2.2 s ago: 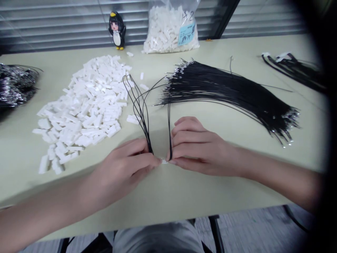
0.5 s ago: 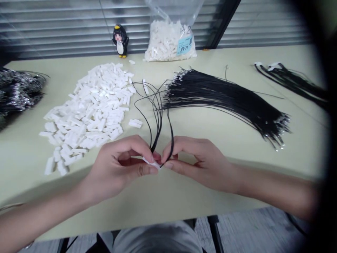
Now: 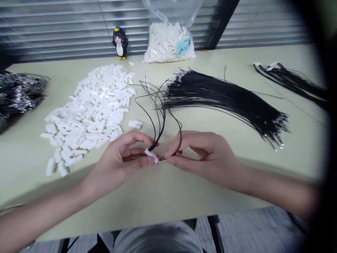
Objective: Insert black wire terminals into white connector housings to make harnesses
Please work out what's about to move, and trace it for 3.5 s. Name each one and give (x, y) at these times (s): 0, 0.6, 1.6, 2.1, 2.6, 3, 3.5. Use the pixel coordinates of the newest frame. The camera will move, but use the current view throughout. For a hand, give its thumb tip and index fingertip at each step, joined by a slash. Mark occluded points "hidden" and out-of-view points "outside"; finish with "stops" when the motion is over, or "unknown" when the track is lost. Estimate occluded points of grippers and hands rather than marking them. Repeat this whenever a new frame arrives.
white connector housing with black wires: (152, 156) (153, 160) (135, 145) hidden (100, 127) (127, 133) (142, 163)
black wire with metal terminals: (181, 131) (177, 129) (171, 117) hidden hidden hidden hidden
black wire with metal terminals: hidden hidden hidden hidden hidden (251, 120) (238, 123)
left hand: (154, 160)/(150, 147) (154, 164)/(146, 155) (139, 146)/(135, 135) unknown
right hand: (172, 162)/(168, 159) (171, 160)/(168, 157) (175, 135)/(170, 132) (177, 103)/(174, 107) (178, 101)/(174, 102) (184, 100)/(178, 101) (173, 146)/(168, 146)

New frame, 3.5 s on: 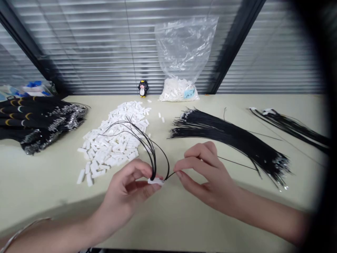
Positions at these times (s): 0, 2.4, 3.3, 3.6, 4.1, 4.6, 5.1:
white connector housing with black wires: (156, 181) (184, 205) (162, 177) (163, 180) (162, 178) (162, 180) (164, 184)
black wire with metal terminals: (226, 160) (172, 156) (238, 165) (227, 192) (225, 184) (233, 168) (229, 169)
right hand: (181, 171)/(177, 170) (187, 239)/(169, 222) (181, 163)/(179, 168) (173, 139)/(170, 138) (178, 128)/(171, 127) (177, 183)/(173, 185) (177, 181)/(178, 185)

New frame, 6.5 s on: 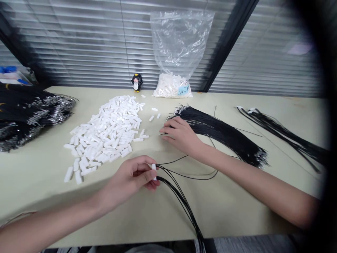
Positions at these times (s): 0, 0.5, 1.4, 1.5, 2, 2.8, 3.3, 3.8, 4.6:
black wire with metal terminals: (184, 157) (175, 158) hidden hidden hidden hidden hidden hidden hidden
black wire with metal terminals: hidden (168, 145) (205, 152) (206, 152) (202, 153) hidden hidden hidden hidden
right hand: (163, 136)/(162, 135) (173, 148)/(165, 143) (169, 170)/(169, 171) (170, 170)/(170, 171) (166, 171)/(166, 174) (171, 130)/(171, 132) (173, 125)/(172, 125) (173, 172)/(169, 174) (174, 172)/(169, 173)

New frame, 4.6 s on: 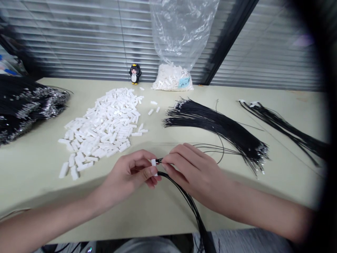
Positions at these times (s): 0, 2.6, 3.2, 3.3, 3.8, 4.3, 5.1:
white connector housing with black wires: (154, 167) (237, 99) stops
left hand: (158, 167)/(156, 165) (114, 157)/(121, 159) (106, 168)/(115, 173) (107, 169)/(115, 174) (102, 156)/(109, 155) (132, 131)/(138, 129) (140, 121)/(140, 122)
right hand: (174, 168)/(168, 168) (239, 122)/(242, 115) (205, 119)/(195, 114) (209, 121)/(195, 118) (202, 122)/(205, 102) (200, 118)/(199, 109) (183, 110)/(181, 103)

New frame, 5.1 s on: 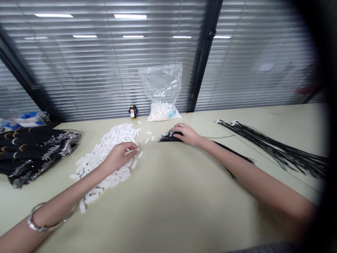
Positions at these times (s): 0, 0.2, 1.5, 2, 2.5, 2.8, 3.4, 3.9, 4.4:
white connector housing: (136, 150) (136, 149) (146, 179) (147, 186) (150, 193) (150, 194) stops
left hand: (139, 151)/(139, 151) (138, 152)/(137, 149) (145, 181)/(147, 174) (147, 187)/(148, 180) (153, 199)/(149, 189) (153, 202)/(149, 192) (154, 204)/(148, 194) (154, 202)/(149, 194) (154, 199)/(149, 192)
right hand: (175, 136)/(173, 130) (174, 137)/(174, 134) (178, 124)/(178, 121) (162, 180)/(159, 179) (164, 188)/(161, 189) (164, 193)/(163, 193) stops

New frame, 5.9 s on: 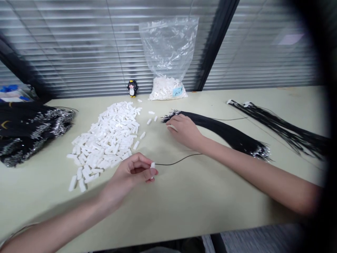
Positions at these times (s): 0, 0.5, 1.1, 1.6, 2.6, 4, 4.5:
white connector housing: (153, 169) (152, 168) (152, 172) (151, 174) (153, 177) (153, 181) (154, 183)
black wire with metal terminals: (195, 155) (192, 152) (210, 157) (208, 150) (209, 152) (205, 153) (204, 154)
black wire with metal terminals: hidden hidden (212, 154) (209, 148) (209, 150) (215, 164) (213, 162)
left hand: (157, 169)/(152, 166) (156, 169)/(150, 164) (155, 171)/(150, 166) (154, 174)/(149, 169) (156, 177)/(148, 174) (156, 182)/(153, 175) (155, 183)/(153, 176)
right hand: (170, 128)/(169, 127) (171, 114)/(172, 115) (166, 167)/(164, 167) (167, 171)/(167, 168) (169, 174)/(166, 174) (169, 177)/(169, 177) (169, 178)/(169, 178)

